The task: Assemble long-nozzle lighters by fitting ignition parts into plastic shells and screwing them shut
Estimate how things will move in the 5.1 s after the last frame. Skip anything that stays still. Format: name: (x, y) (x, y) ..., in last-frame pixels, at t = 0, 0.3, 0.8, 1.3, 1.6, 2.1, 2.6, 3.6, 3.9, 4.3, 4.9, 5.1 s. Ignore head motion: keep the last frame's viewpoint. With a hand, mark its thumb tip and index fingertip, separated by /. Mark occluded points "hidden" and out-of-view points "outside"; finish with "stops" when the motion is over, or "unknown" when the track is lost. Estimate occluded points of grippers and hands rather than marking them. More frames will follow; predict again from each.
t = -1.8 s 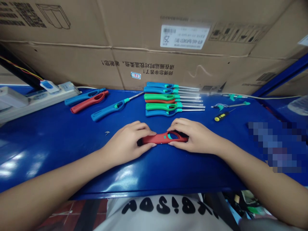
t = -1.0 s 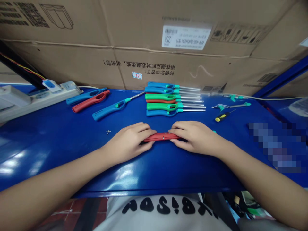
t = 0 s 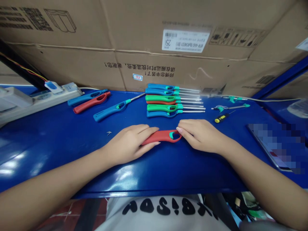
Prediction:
red long-nozzle lighter: (167, 136) (166, 139) (166, 132) (166, 132) (164, 135) (166, 139) (172, 138) (164, 149) (162, 149) (166, 146) (170, 144) (174, 144)
black and yellow screwdriver: (222, 117) (222, 117) (222, 117) (222, 117) (222, 117) (222, 117) (222, 118) (106, 120) (103, 122) (109, 117) (142, 111) (170, 110)
small screw: hidden hidden hidden hidden hidden hidden hidden (92, 136) (90, 137) (91, 129) (109, 129) (123, 131)
left hand: (158, 144)/(159, 131) (159, 147)/(160, 140) (156, 142)/(157, 138) (157, 140)/(156, 139) (160, 142)/(151, 150) (157, 146)/(157, 144) (154, 143)/(158, 133) (156, 160)/(158, 149) (155, 159)/(158, 149) (156, 158)/(158, 150) (156, 156)/(161, 146) (159, 154)/(164, 141)
right hand: (177, 130)/(181, 136) (174, 140)/(167, 138) (177, 136)/(175, 121) (183, 131)/(178, 129) (180, 136)/(174, 135) (175, 141)/(175, 142) (219, 120)/(214, 116) (117, 120)/(120, 114) (114, 120)/(117, 115) (119, 113)/(125, 109) (150, 101)/(154, 100) (176, 100)/(179, 97)

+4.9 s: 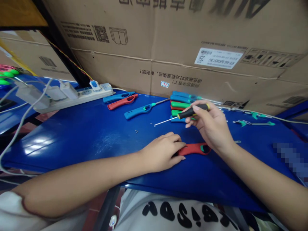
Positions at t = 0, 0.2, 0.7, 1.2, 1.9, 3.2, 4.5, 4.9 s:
red long-nozzle lighter: (198, 149) (203, 149) (208, 147) (209, 146) (208, 147) (200, 147) (195, 148) (202, 148)
black and yellow screwdriver: (185, 114) (207, 117) (220, 119) (222, 120) (228, 122) (227, 126) (234, 133) (226, 131)
small screw: (155, 126) (165, 129) (190, 137) (192, 138) (194, 141) (190, 146) hidden hidden
left hand: (184, 158)/(188, 149) (187, 156)/(191, 145) (189, 140)/(191, 141) (191, 143)/(192, 143) (189, 143)/(190, 144) (186, 154)/(190, 148) stops
right hand: (192, 107)/(194, 106) (213, 108)/(216, 107) (225, 110)/(228, 108) (226, 108)/(231, 108) (229, 109)/(231, 106) (202, 135)/(217, 108) (199, 140)/(202, 119) (209, 130)/(203, 110)

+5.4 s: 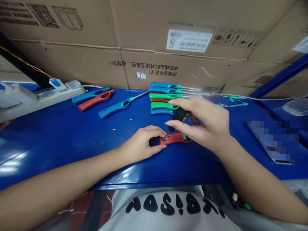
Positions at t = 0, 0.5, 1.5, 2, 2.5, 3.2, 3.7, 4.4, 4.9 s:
red long-nozzle lighter: (180, 137) (180, 137) (179, 138) (180, 138) (180, 137) (181, 137) (179, 138) (185, 150) (176, 143)
black and yellow screwdriver: (177, 118) (173, 122) (178, 122) (172, 119) (175, 121) (173, 121) (171, 122) (173, 124) (253, 84)
left hand: (166, 146)/(167, 141) (166, 145)/(168, 141) (166, 145)/(168, 141) (166, 145)/(168, 141) (166, 145)/(168, 141) (167, 146)/(168, 142) (166, 145)/(168, 142) (166, 146)/(171, 141) (159, 150)/(164, 137)
right hand: (171, 122)/(165, 103) (179, 117)/(164, 104) (171, 123)/(163, 110) (180, 114)/(164, 96) (176, 115)/(166, 103) (179, 117)/(167, 103) (173, 120)/(163, 107) (167, 126)/(163, 115) (246, 82)/(241, 79)

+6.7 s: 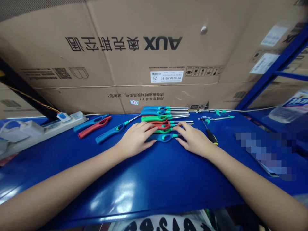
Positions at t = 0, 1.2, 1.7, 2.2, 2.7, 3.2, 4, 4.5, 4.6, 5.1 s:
red plastic shell half: (94, 126) (94, 126) (99, 124) (104, 121) (95, 125) (114, 138) (165, 154) (162, 172) (164, 171) (164, 165)
left hand: (155, 140)/(160, 130) (146, 140)/(146, 137) (114, 131)/(114, 125) (108, 126)/(108, 120) (91, 132)/(90, 128) (108, 147)/(101, 147) (148, 153)/(154, 140) (156, 159)/(157, 150) (160, 171)/(159, 158) (156, 172)/(160, 166)
right hand: (177, 137)/(173, 130) (170, 137)/(168, 135) (175, 137)/(169, 135) (175, 137)/(169, 133) (174, 137)/(168, 133) (170, 146)/(166, 134) (174, 143)/(176, 146) (182, 129)/(187, 134) (202, 117)/(200, 117) (215, 118)/(216, 121)

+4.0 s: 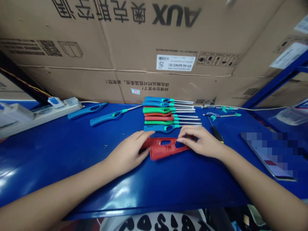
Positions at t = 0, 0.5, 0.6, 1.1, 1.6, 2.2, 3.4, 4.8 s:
red plastic shell half: (168, 151) (164, 169) (166, 169) (166, 162) (162, 157) (160, 154) stops
metal nozzle with ignition wires: (225, 116) (225, 116) (224, 116) (221, 117) (223, 104) (185, 126) (181, 152) (178, 152)
left hand: (149, 148)/(155, 134) (158, 156)/(159, 146) (161, 169)/(160, 154) (157, 169)/(161, 162) (154, 163)/(158, 157) (152, 158)/(153, 153) (155, 150)/(158, 147) (154, 149)/(158, 149)
right hand: (178, 140)/(180, 142) (188, 125)/(192, 130) (209, 113)/(207, 112) (221, 115)/(222, 118) (226, 109)/(225, 106) (185, 129)/(183, 126) (184, 154)/(182, 154) (182, 151)/(185, 155)

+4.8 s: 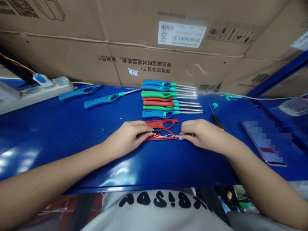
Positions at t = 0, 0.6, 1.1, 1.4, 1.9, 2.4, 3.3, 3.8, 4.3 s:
metal nozzle with ignition wires: (177, 137) (172, 136) stops
right hand: (180, 136)/(184, 140) (170, 140)/(169, 138) (169, 139)/(169, 139) stops

